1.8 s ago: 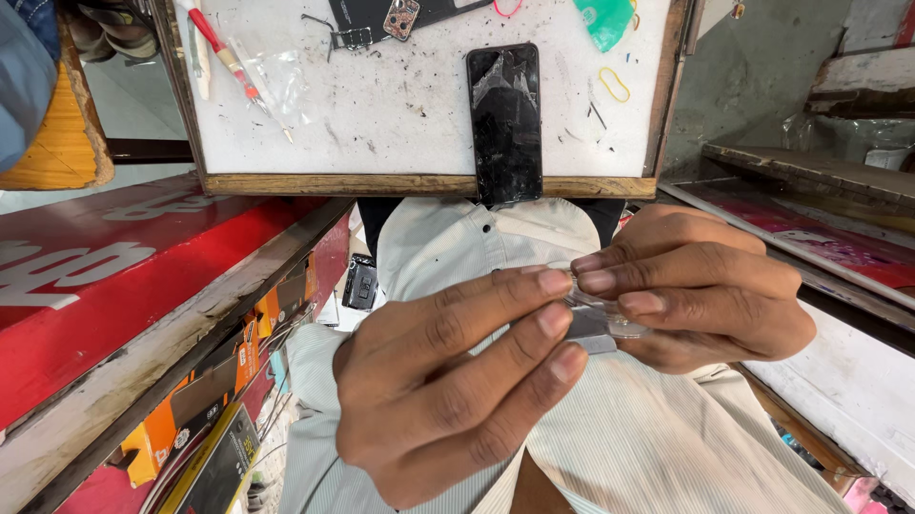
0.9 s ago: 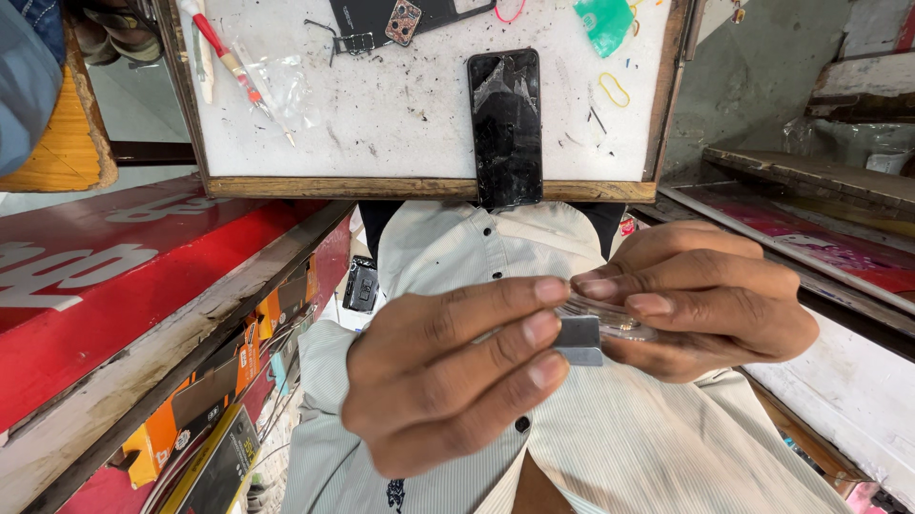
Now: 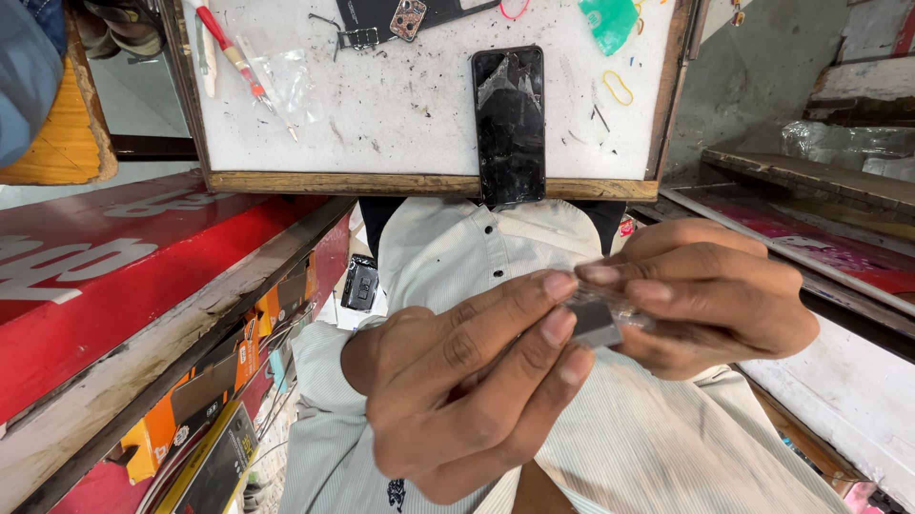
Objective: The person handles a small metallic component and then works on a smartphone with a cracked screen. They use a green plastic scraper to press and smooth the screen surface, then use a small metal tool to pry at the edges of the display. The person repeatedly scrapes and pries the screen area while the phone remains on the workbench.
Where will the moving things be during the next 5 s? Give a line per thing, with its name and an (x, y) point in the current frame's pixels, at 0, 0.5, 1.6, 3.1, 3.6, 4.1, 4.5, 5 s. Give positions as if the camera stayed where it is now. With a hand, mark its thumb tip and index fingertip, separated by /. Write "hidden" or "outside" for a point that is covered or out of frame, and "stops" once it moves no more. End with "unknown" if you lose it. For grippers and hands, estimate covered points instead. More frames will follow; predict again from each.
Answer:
small wire spool with green and white label: (615, 304) (615, 311) (622, 305) (651, 260) (651, 261) (654, 264) (650, 262) (642, 261)
small gray metal blade: (590, 323) (583, 328) (584, 318) (570, 323) (594, 304) (569, 302) (481, 243) (546, 235)
left hand: (571, 330)/(571, 344) (568, 331)/(557, 343) (568, 322)/(562, 338) (553, 339)/(557, 340) (597, 329)/(588, 323) (572, 318)/(560, 332) (480, 269)/(518, 248) (578, 272)/(581, 237)
right hand: (597, 326)/(637, 278) (589, 326)/(639, 287) (595, 327)/(648, 278) (662, 265)/(672, 224) (663, 268)/(676, 228) (671, 271)/(681, 233) (665, 271)/(675, 229) (647, 277)/(659, 228)

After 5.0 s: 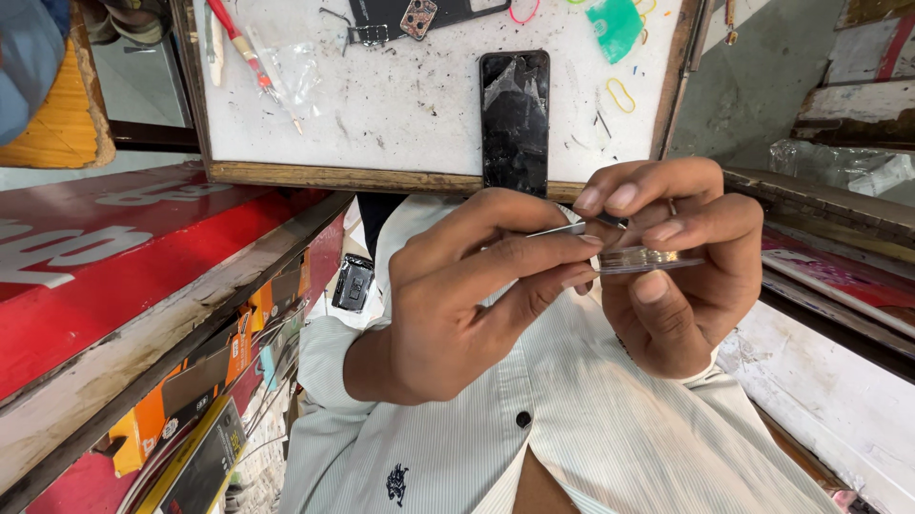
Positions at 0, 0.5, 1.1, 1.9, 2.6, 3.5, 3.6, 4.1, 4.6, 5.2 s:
small wire spool with green and white label: (648, 260) (638, 255) (636, 226) (618, 192) (730, 136) (658, 129) (640, 120) (576, 136) (587, 131) (636, 105)
small gray metal blade: (558, 230) (572, 233) (521, 216) (514, 230) (324, 114) (311, 98) stops
left hand: (585, 269)/(590, 234) (563, 272)/(566, 266) (491, 265)/(508, 280) (479, 246)/(493, 266) (305, 124)/(328, 111) (584, 181)/(558, 177) (584, 200)/(565, 211) (455, 140)/(455, 157) (335, 75)/(350, 57) (478, 265)/(487, 285)
right hand: (653, 275)/(666, 228) (647, 273)/(655, 231) (652, 239)/(647, 194) (643, 191)/(624, 168) (759, 145)/(743, 125) (679, 132)/(666, 110) (664, 111)/(654, 86) (578, 136)/(569, 94) (574, 136)/(572, 117) (610, 101)/(649, 68)

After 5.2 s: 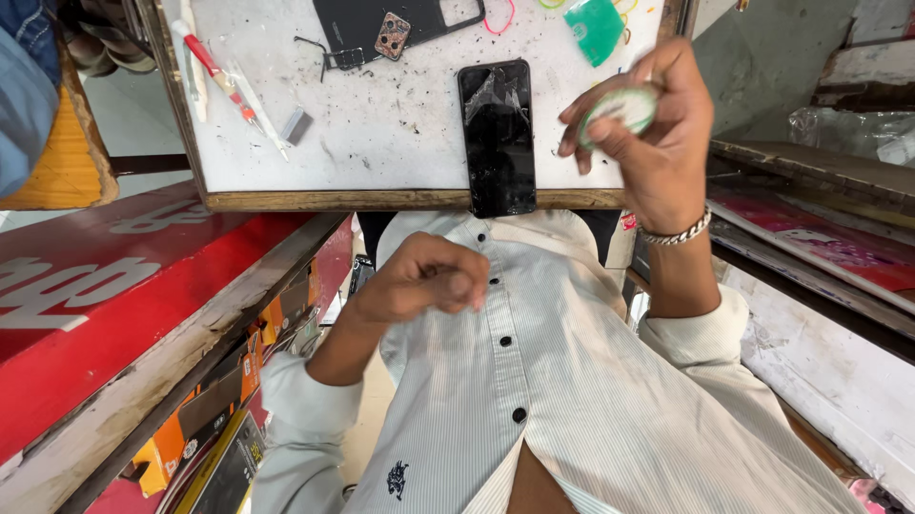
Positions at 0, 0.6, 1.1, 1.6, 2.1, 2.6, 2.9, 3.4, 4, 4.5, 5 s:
small wire spool with green and white label: (619, 114) (556, 212) (611, 135) (599, 129) (589, 123) (584, 72) (592, 89) (603, 45) (581, 52) (569, 90) (575, 83)
left hand: (468, 282)/(479, 302) (437, 157)/(435, 127) (398, 205)/(430, 223) (488, 237)/(491, 226) (484, 144)/(485, 92) (464, 168)/(478, 64) (467, 168)/(472, 62) (456, 156)/(478, 61) (453, 149)/(467, 61) (447, 137)/(455, 86) (456, 144)/(439, 144)
right hand: (591, 113)/(631, 74) (523, 222)/(496, 214) (576, 139)/(548, 134) (561, 140)/(537, 131) (542, 133)/(536, 120) (553, 82)/(553, 54) (559, 106)/(551, 81) (581, 66)/(556, 52) (557, 72)/(548, 65) (545, 102)/(529, 94) (558, 108)/(534, 93)

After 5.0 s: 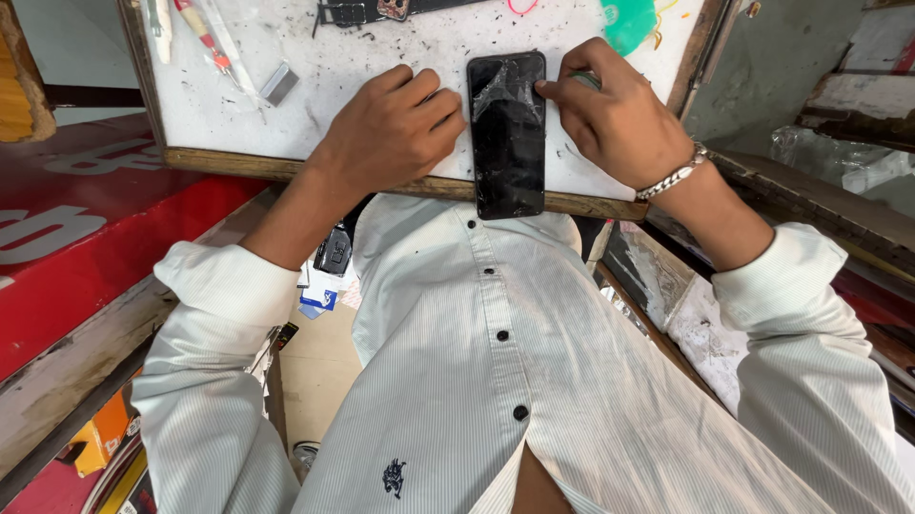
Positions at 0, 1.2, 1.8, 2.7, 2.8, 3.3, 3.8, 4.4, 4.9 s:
small wire spool with green and white label: (586, 81) hidden (589, 87) (617, 123) (613, 119) hidden hidden hidden hidden
left hand: (452, 127)/(433, 125) (501, 230)/(465, 150) (500, 231)/(462, 167) (500, 232)/(459, 167) (501, 234)/(459, 168) (499, 233)/(459, 169) (499, 231)/(459, 167) (498, 230)/(457, 165) (495, 231)/(457, 157)
right hand: (564, 105)/(542, 85) (543, 190)/(547, 77) (559, 104)/(560, 59) (567, 116)/(561, 101) (573, 124)/(567, 106) (607, 115)/(574, 100) (599, 125)/(569, 109) (557, 227)/(560, 116) (553, 225)/(566, 138)

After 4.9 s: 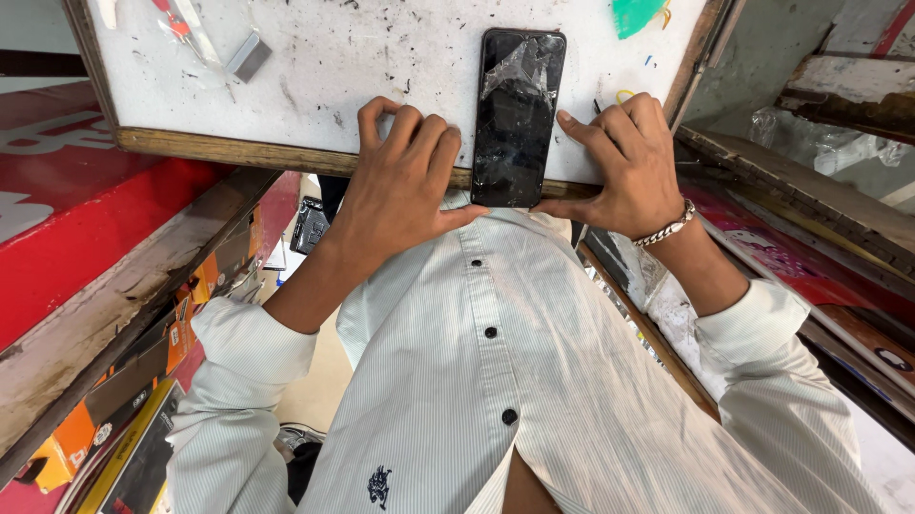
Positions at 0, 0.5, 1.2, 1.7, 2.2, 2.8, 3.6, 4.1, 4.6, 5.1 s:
black smartphone with cracked screen: (515, 119) (509, 103) (514, 86) (517, 85) (515, 83) (515, 83) (508, 87) (508, 104) (508, 106) (487, 117)
left hand: (486, 220)/(446, 141) (481, 211)/(452, 119) (473, 161)/(466, 158) (282, 234)/(319, 180) (302, 232)/(292, 205) (307, 227)/(308, 198) (434, 141)/(412, 95) (459, 117)/(447, 95) (364, 150)/(357, 132) (357, 175)/(324, 138)
right hand: (545, 213)/(562, 123) (553, 202)/(575, 168) (498, 150)/(575, 108) (503, 146)/(578, 109) (501, 143)/(577, 110) (501, 143)/(576, 108) (476, 166)/(548, 117) (470, 174)/(551, 137) (467, 182)/(545, 141) (453, 195)/(530, 147)

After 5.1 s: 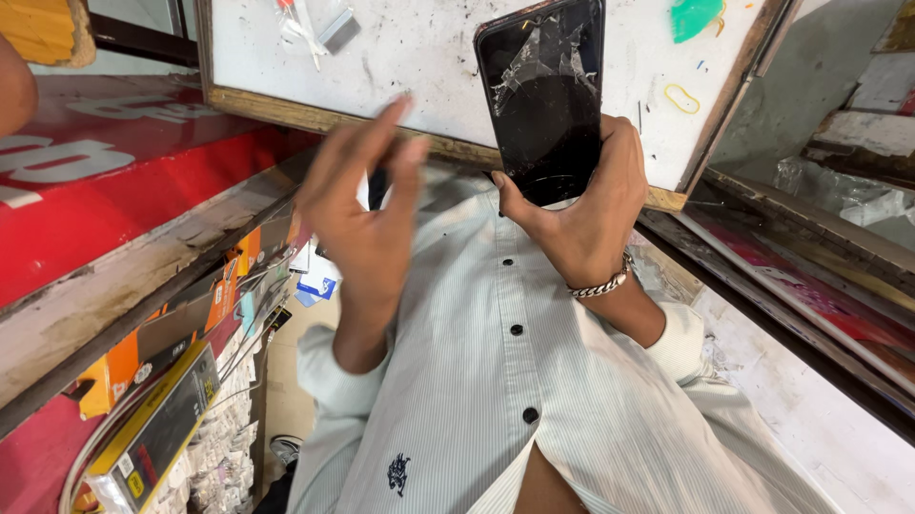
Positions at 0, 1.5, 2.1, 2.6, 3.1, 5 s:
black smartphone with cracked screen: (543, 103) (535, 102) (534, 116) (526, 122) (510, 119) hidden
left hand: (422, 138)/(400, 97) (384, 128)/(377, 118) (529, 103)/(556, 56) (532, 97)/(533, 71) (482, 26)/outside unknown
right hand: (501, 178)/(582, 134) (494, 178)/(577, 135) (490, 188)/(574, 146) (490, 194)/(561, 146) (482, 191)/(556, 148) (732, 86)/(659, 116)

